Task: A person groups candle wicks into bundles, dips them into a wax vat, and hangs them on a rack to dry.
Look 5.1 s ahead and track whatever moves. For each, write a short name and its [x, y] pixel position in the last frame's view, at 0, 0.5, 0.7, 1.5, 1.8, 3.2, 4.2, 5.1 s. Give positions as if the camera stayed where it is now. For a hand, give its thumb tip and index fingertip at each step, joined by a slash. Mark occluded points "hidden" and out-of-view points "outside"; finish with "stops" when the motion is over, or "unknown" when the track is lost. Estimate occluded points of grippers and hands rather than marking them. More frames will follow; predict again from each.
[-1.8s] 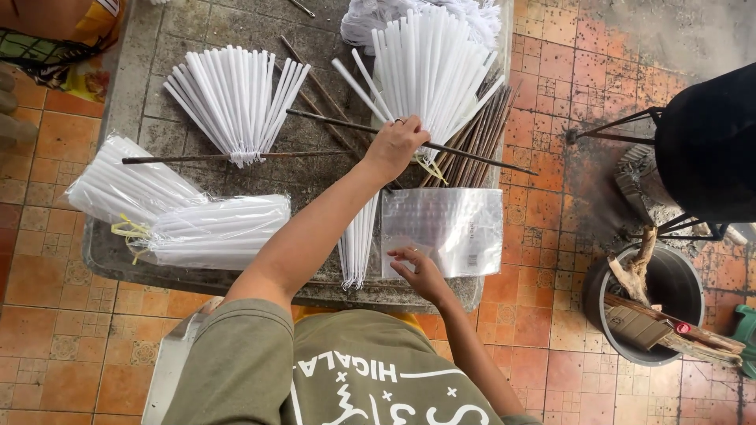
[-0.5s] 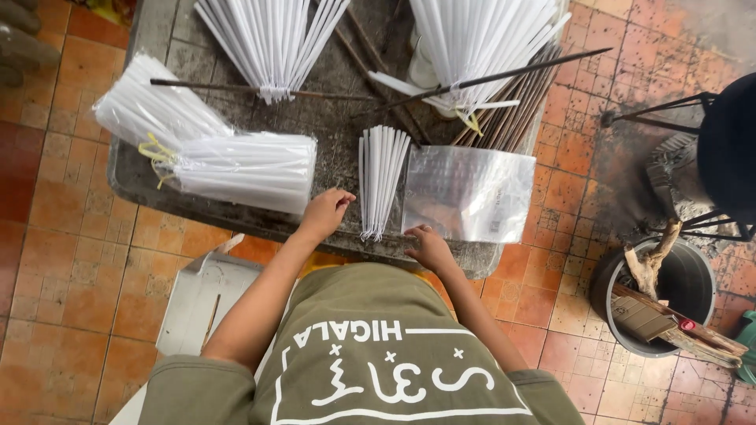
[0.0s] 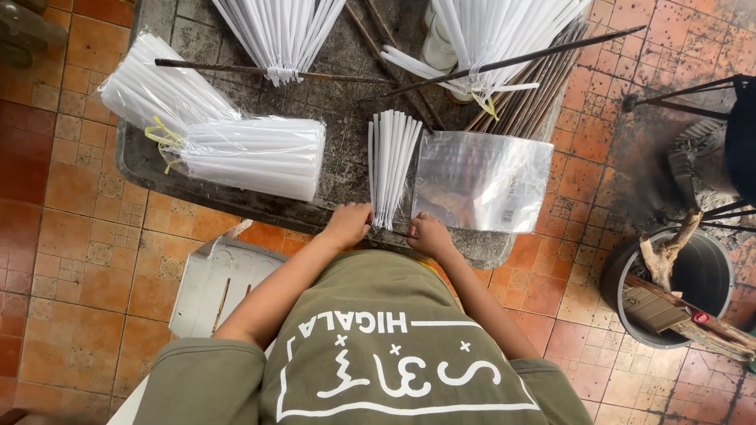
left hand: [369, 228]/[367, 221] [371, 236]/[365, 229] [369, 231]/[364, 227] [387, 183]/[386, 177] [386, 182]/[385, 178] [381, 175]/[382, 175] [376, 174]/[376, 189] [354, 234]/[356, 216]
right hand: [407, 240]/[413, 235] [392, 184]/[400, 184] [389, 186]/[398, 187] [384, 187]/[388, 182] [383, 187]/[387, 182] [387, 187]/[394, 187] [384, 192]/[393, 197] [422, 218]/[421, 217]

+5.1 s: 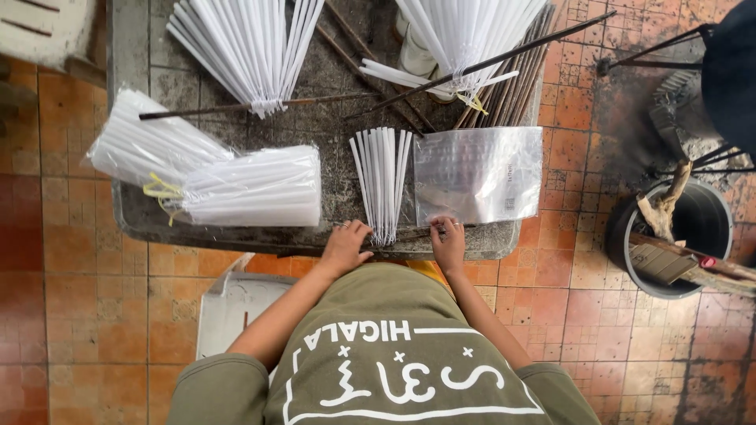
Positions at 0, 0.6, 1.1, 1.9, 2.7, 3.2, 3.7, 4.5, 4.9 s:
small bunch of white candles on a rod: [382, 183] [383, 179] [381, 181] [377, 165] [377, 165] [377, 165] hidden hidden hidden
left hand: [371, 254]/[369, 236] [380, 236]/[378, 233] [373, 247]/[370, 240] [444, 243]/[444, 243] [642, 214]/[647, 213] outside outside outside outside
right hand: [434, 227]/[433, 226] [437, 240]/[434, 238] [430, 241]/[429, 235] [655, 290]/[653, 275] unknown

